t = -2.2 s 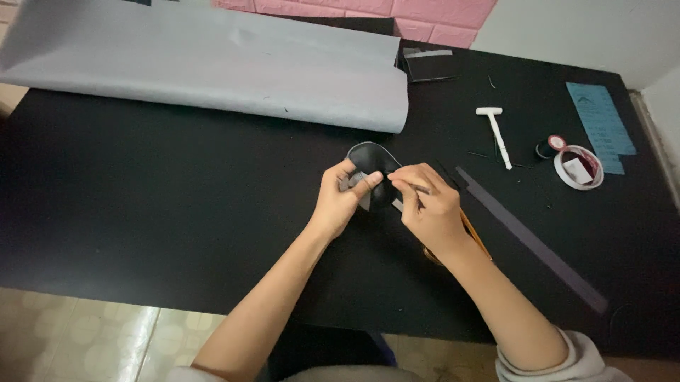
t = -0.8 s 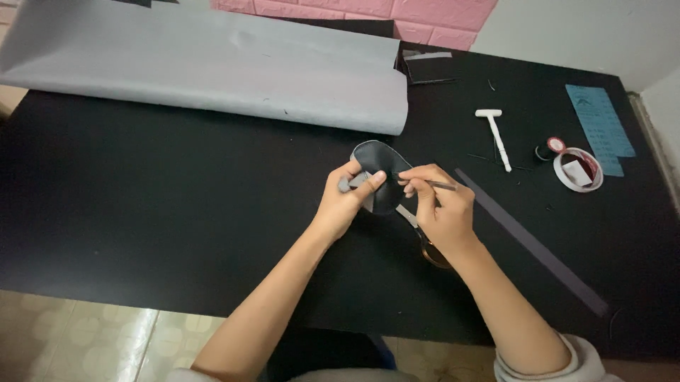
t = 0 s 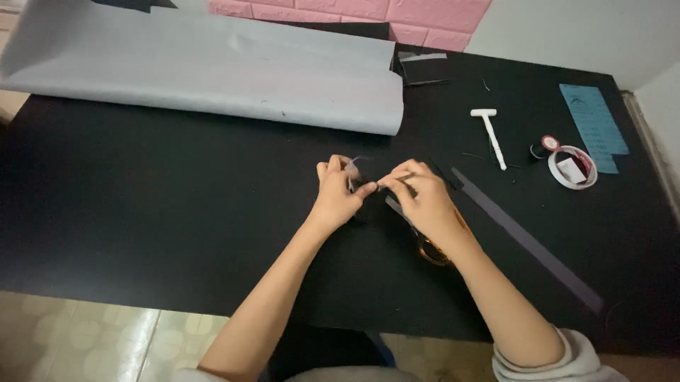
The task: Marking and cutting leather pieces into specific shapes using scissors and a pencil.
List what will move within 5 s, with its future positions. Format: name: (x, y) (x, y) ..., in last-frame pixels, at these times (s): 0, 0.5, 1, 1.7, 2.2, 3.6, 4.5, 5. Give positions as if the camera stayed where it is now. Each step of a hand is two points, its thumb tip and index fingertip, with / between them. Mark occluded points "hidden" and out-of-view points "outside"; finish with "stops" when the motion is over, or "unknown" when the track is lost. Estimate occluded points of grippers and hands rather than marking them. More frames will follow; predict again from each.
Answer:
dark rounded leather piece: (365, 178) (365, 178) (371, 178) (371, 165) (369, 160) stops
slim metal craft tool: (397, 179) (394, 181) (404, 174) (413, 176) (406, 187) (401, 186) (403, 185) (400, 190)
left hand: (374, 186)/(360, 190) (369, 188)/(359, 186) (374, 182)/(364, 185) (372, 172)/(368, 177) (368, 169)/(364, 172) (371, 164)/(369, 166) (376, 169)/(373, 169) (374, 171)/(369, 180)
right hand: (384, 178)/(382, 185) (381, 178)/(380, 191) (393, 170)/(392, 177) (398, 172)/(390, 169) (388, 175)/(384, 173) (388, 178)/(382, 169) stops

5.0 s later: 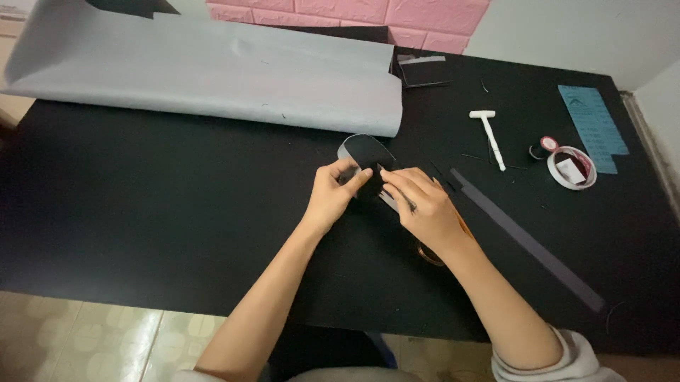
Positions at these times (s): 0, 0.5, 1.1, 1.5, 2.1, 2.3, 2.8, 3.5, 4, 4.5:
slim metal craft tool: (398, 191) (395, 193) (397, 192) (395, 192) (397, 192) (398, 192) (395, 192) (403, 188) (452, 164) (485, 178)
right hand: (387, 182)/(379, 173) (380, 187)/(375, 177) (383, 186)/(377, 178) (384, 187)/(379, 180) (381, 188)/(377, 182) (382, 186)/(377, 179) (380, 186)/(374, 178) (386, 181)/(380, 176) (455, 154)/(436, 165) (471, 173)/(485, 193)

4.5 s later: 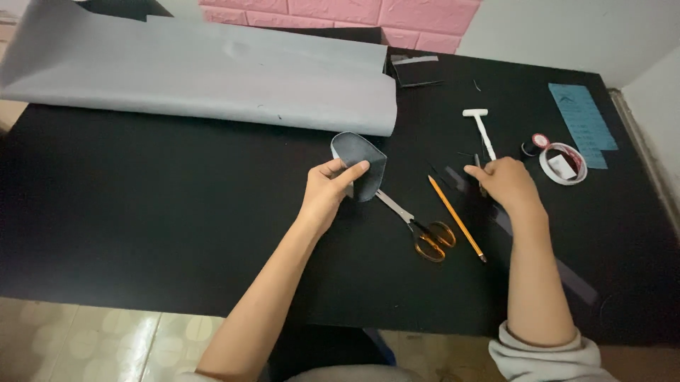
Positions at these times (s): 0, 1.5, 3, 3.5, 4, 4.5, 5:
dark rounded leather piece: (360, 164) (346, 150) (367, 162) stops
scissors with orange and black handles: (411, 221) (445, 196) (418, 213) stops
left hand: (375, 164)/(371, 167) (351, 154)/(350, 167) (369, 164)/(366, 179) (372, 169)/(371, 182) (374, 171)/(374, 180) (371, 172)/(371, 182) (370, 172)/(369, 183)
right hand: (467, 170)/(481, 190) (454, 225)/(456, 218) (423, 236)/(426, 260) (426, 235)/(436, 262) (428, 236)/(446, 263) (429, 232)/(447, 263) (425, 238)/(443, 267)

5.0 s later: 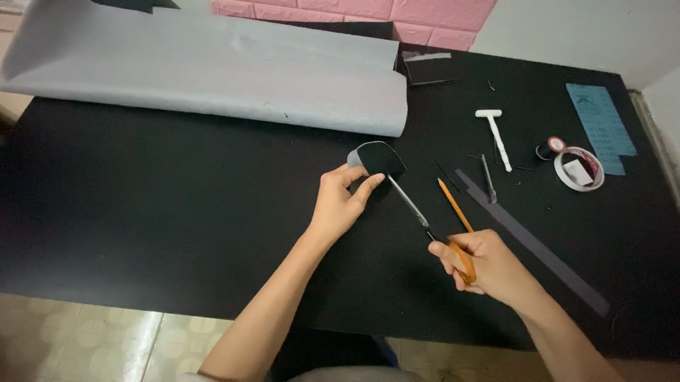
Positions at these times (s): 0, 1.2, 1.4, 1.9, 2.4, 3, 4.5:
dark rounded leather piece: (377, 164) (383, 169) (403, 187) (411, 209) (413, 219) (420, 230) (395, 204)
scissors with orange and black handles: (428, 229) (485, 208) (471, 172) (467, 181) (467, 194) (476, 205) (424, 216)
left hand: (375, 176)/(374, 187) (385, 174)/(375, 189) (399, 192)/(385, 200) (416, 229)/(425, 191) (420, 233)/(422, 217) (415, 229)/(421, 217) (393, 220)/(388, 216)
right hand: (431, 246)/(449, 276) (457, 227)/(464, 241) (432, 191)/(442, 205) (430, 216)/(438, 221) (432, 229)/(438, 231) (433, 222)/(444, 242) (402, 233)/(408, 208)

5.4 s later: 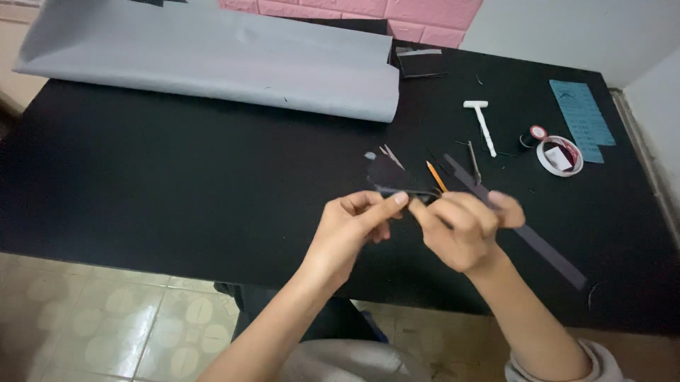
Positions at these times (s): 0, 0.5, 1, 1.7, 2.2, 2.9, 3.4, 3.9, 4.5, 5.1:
dark rounded leather piece: (393, 180) (369, 161) (349, 160) (323, 138) (329, 116) (345, 114) (347, 118) stops
scissors with orange and black handles: (408, 175) (408, 175) (408, 175) (410, 176) (414, 186) (390, 166) stops
left hand: (401, 199)/(397, 215) (380, 178)/(382, 184) (370, 175)/(368, 181) (348, 148)/(348, 153) (345, 127)/(345, 133) (360, 125)/(360, 128) (360, 131)/(360, 133) stops
right hand: (416, 198)/(415, 207) (389, 188)/(396, 186) (412, 191)/(418, 194) (414, 197)/(428, 197) (414, 219)/(419, 231) (392, 204)/(407, 222) stops

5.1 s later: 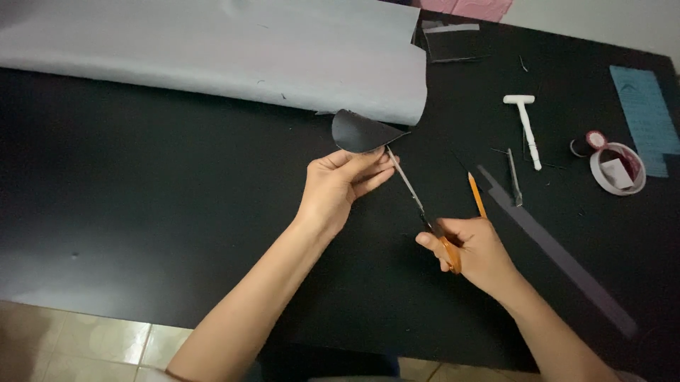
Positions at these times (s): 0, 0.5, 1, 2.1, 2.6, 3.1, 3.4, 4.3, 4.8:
scissors with orange and black handles: (423, 213) (419, 214) (422, 215) (423, 215) (424, 214) (424, 214) (424, 213) (422, 214) (453, 163)
right hand: (418, 238)/(434, 259) (412, 237)/(429, 260) (413, 235)/(430, 263) (415, 238)/(434, 261) (417, 237)/(436, 262) (416, 237)/(434, 261) (415, 237)/(434, 260) (413, 242)/(429, 260) (458, 191)/(474, 182)

